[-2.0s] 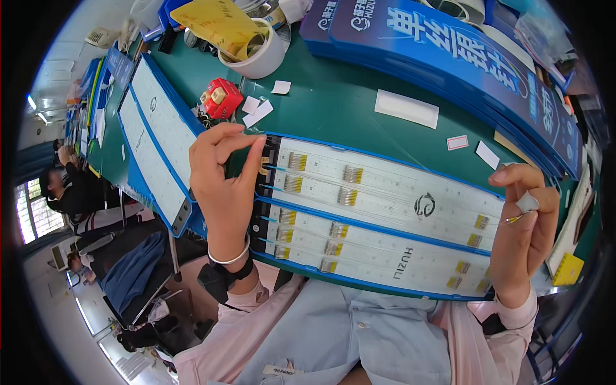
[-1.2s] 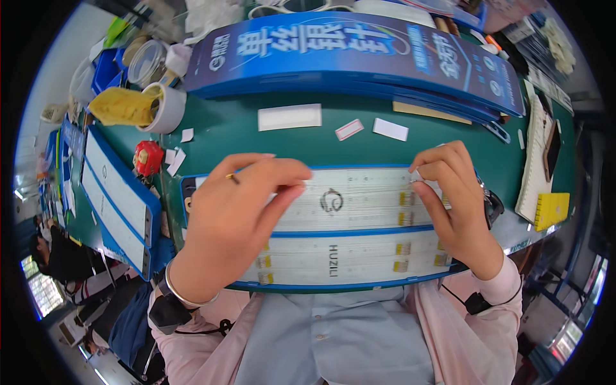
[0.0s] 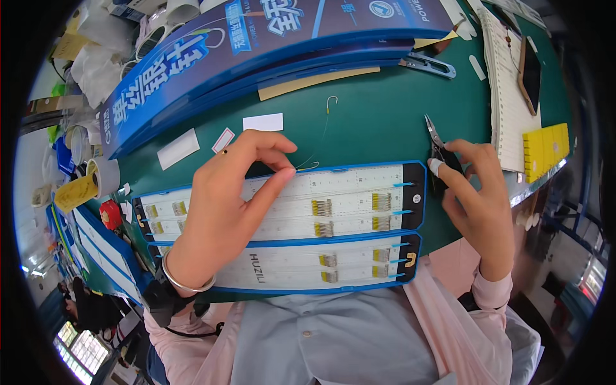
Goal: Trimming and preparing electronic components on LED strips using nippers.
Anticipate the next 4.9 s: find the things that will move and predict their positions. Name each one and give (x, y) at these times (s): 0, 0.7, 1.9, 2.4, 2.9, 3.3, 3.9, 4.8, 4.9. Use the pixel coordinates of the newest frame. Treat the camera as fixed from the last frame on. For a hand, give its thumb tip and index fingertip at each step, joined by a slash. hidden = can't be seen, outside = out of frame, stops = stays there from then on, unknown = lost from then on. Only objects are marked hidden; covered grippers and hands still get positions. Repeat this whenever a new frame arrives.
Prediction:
black-handled nippers: (442, 150) (442, 188) (344, 161) (344, 170) (349, 179) stops
yellow-wrapped fishing hook on line: (309, 167) (311, 173) (299, 173) (301, 180) (307, 183) stops
left hand: (285, 177)/(283, 149) (292, 178)/(291, 149) (282, 186)/(275, 170) (281, 249)/(278, 206) (299, 261)/(296, 203) (301, 260)/(298, 203) unknown
right hand: (456, 191)/(446, 168) (467, 177)/(465, 147) (355, 177)/(391, 147) (353, 181)/(385, 162) (357, 195)/(382, 169) (360, 192)/(384, 173) (358, 195)/(385, 176) (360, 191)/(382, 174) (363, 186)/(384, 172)

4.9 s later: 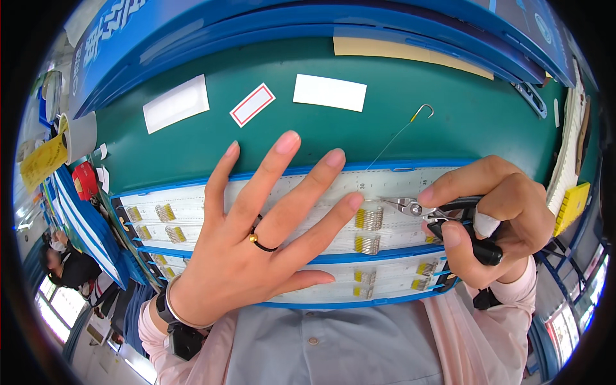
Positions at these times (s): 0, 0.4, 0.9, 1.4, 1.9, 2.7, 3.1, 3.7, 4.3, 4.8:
black-handled nippers: (439, 215) (443, 215) (444, 215) (439, 216) (441, 217) (440, 216) (438, 217) (439, 215) (447, 217) (462, 218)
right hand: (450, 224)/(486, 223) (460, 223)/(492, 226) (459, 223)/(491, 226) (448, 226)/(482, 228) (455, 228)/(490, 225) (459, 224)/(490, 225) (451, 231)/(487, 225) (454, 220)/(486, 223) (460, 224)/(496, 221) (482, 219)/(512, 209)

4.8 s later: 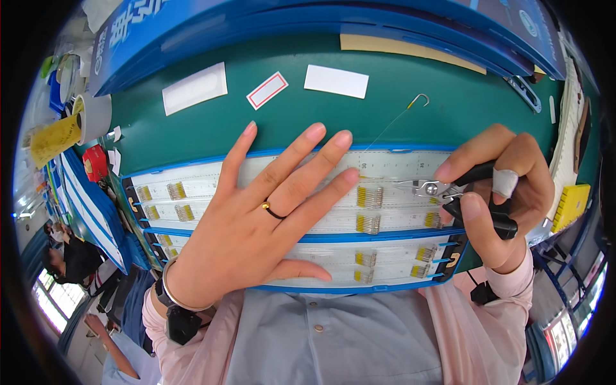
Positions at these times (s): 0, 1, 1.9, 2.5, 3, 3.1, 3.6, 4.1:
black-handled nippers: (454, 195) (522, 176) (507, 195) (502, 192) (494, 193) stops
yellow-wrapped fishing hook on line: (417, 99) hidden (456, 185) (452, 177) (446, 176) stops
left hand: (333, 272)/(341, 175) (444, 205)/(492, 160) (417, 195)/(450, 179) (395, 256)/(439, 183) (397, 249)/(405, 187) (395, 244)/(403, 189) (397, 244)/(403, 192) (393, 247)/(398, 190)
right hand: (474, 195)/(502, 187) (527, 168)/(525, 159) (515, 197)/(532, 190) (492, 198)/(524, 192) (491, 205)/(520, 196) (495, 205)/(522, 195) (500, 206)/(525, 197) (500, 206)/(526, 196)

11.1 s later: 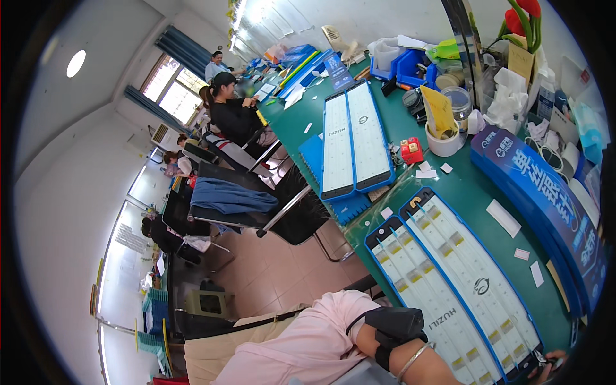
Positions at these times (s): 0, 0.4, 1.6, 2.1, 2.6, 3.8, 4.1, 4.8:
black-handled nippers: hidden (543, 366) (527, 372) stops

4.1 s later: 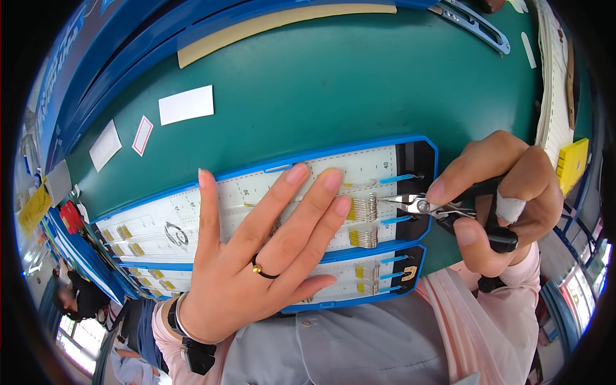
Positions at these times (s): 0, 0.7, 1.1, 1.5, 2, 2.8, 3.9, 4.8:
black-handled nippers: (446, 212) (440, 208) (447, 211) (444, 208) (443, 211) (441, 209) (442, 209) (456, 201)
right hand: (454, 226)/(505, 203) (445, 233)/(497, 207) (460, 226)/(503, 215) (458, 225)/(500, 216) (454, 231)/(503, 208) (457, 220)/(498, 211) (452, 228)/(498, 211) (464, 230)/(511, 198)

